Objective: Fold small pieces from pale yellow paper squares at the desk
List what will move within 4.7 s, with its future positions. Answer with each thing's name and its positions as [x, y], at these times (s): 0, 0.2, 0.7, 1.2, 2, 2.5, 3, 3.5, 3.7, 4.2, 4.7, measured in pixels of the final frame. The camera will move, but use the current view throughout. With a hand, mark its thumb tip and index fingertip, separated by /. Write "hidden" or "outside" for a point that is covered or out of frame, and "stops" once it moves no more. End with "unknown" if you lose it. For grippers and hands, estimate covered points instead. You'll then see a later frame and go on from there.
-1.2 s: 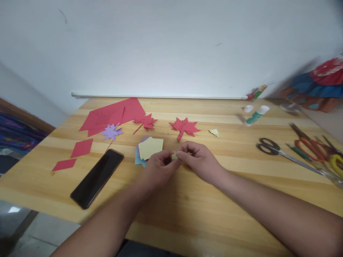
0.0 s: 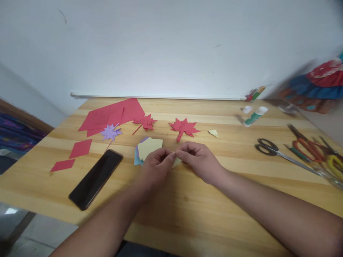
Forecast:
small pale yellow folded paper: [177, 161] [176, 161] [178, 153] [181, 148] [179, 151] [178, 152] [177, 152] [177, 153] [177, 152] [178, 151] [179, 150]
left hand: [176, 154]/[174, 162] [176, 154]/[173, 162] [180, 157]/[176, 164] [181, 157]/[177, 156] [177, 153]/[176, 161] [180, 157]/[179, 163] [180, 158]/[176, 164] [181, 159]/[177, 166] [180, 158]/[175, 167] [180, 155]/[177, 163] [178, 153]/[177, 161]
right hand: [175, 151]/[179, 157] [174, 153]/[182, 159] [180, 148]/[185, 153] [185, 141]/[188, 146] [181, 145]/[185, 150] [180, 149]/[183, 152] [177, 150]/[180, 151] [177, 149]/[180, 153] [177, 149]/[180, 153] [178, 147]/[178, 152] [179, 146]/[180, 151]

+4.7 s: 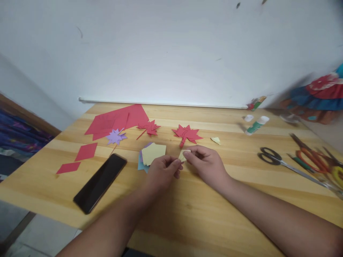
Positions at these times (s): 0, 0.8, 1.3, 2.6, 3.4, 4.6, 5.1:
left hand: [182, 159]/[180, 167] [177, 161]/[176, 162] [180, 161]/[179, 167] [183, 163]/[178, 170] [179, 157]/[175, 164] [185, 160]/[177, 161] [180, 162]/[179, 162]
right hand: [183, 152]/[184, 157] [183, 148]/[186, 154] [182, 150]/[186, 155] [180, 157]/[186, 162] [179, 157]/[182, 156] [185, 161]/[186, 165] [187, 162]/[187, 165]

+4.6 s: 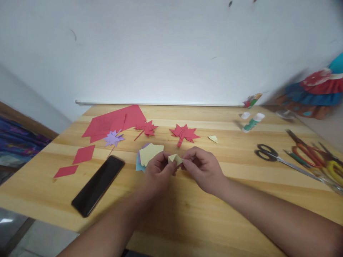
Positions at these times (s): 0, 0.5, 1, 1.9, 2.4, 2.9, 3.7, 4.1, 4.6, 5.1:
left hand: [182, 160]/[174, 161] [178, 162]/[176, 162] [181, 159]/[174, 163] [187, 162]/[180, 165] [182, 163]/[177, 168] [183, 165]/[181, 166] [179, 165]/[183, 162] [181, 167]/[186, 163] [179, 167]/[184, 164] [177, 164]/[178, 163]
right hand: [183, 161]/[184, 164] [184, 162]/[185, 165] [184, 161]/[185, 162] [185, 158]/[186, 160] [184, 158]/[181, 157] [182, 160]/[181, 157] [183, 160]/[182, 155] [184, 161]/[181, 159] [183, 161]/[181, 162] [185, 161]/[184, 162]

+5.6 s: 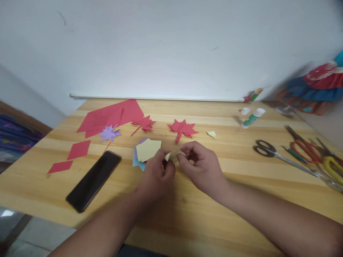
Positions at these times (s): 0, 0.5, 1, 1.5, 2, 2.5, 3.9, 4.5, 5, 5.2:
small pale yellow folded paper: [173, 156] [174, 155] [172, 155] [171, 156] [168, 156] [169, 157] [168, 158] [169, 164] [169, 164] [171, 160]
left hand: [171, 161]/[174, 159] [171, 161]/[172, 153] [171, 160]/[174, 158] [172, 159]/[175, 159] [172, 159]/[173, 158] [174, 159]/[172, 156] [172, 163]/[172, 154] [169, 170]/[174, 158] [171, 168]/[174, 159] [172, 167]/[174, 156]
right hand: [179, 155]/[179, 156] [179, 155]/[182, 153] [178, 157]/[177, 151] [179, 156]/[179, 151] [181, 159]/[170, 156] [183, 158]/[172, 160] [177, 165]/[173, 167] [179, 173]/[174, 170] [179, 177]/[172, 178] [179, 169]/[172, 170]

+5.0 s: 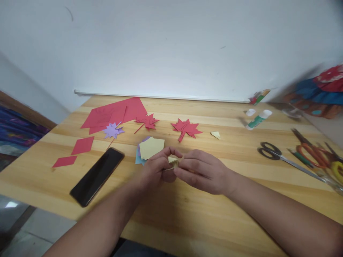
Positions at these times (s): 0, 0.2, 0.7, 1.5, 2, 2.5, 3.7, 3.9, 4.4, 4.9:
left hand: [175, 167]/[177, 158] [175, 165]/[177, 155] [182, 152]/[173, 156] [183, 154]/[174, 156] [180, 152]/[172, 154] [179, 151]/[172, 154] [181, 154]/[174, 156] [178, 155]/[174, 156] [174, 152]/[173, 154] [174, 153]/[172, 155]
right hand: [182, 175]/[175, 176] [183, 168]/[176, 168] [183, 165]/[178, 165] [184, 162]/[181, 163] [184, 159]/[184, 158] [183, 160]/[180, 159] [183, 169]/[176, 171] [184, 163]/[180, 163] [183, 162]/[177, 161] [181, 167]/[174, 167]

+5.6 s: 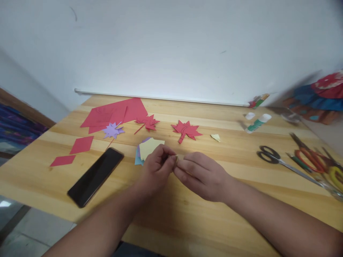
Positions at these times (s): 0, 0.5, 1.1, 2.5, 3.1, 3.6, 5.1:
small pale yellow folded paper: [176, 161] [176, 165] [176, 167] [175, 164] [175, 165] [175, 162] [176, 168]
left hand: [177, 157]/[174, 158] [181, 158]/[174, 159] [183, 159]/[175, 155] [181, 155]/[172, 159] [176, 156]/[171, 165] [178, 154]/[173, 164] [179, 159]/[173, 170]
right hand: [180, 172]/[172, 173] [181, 173]/[177, 176] [180, 179]/[176, 181] [177, 160]/[184, 168] [176, 159]/[182, 171] [180, 167]/[178, 159] [183, 167]/[179, 167]

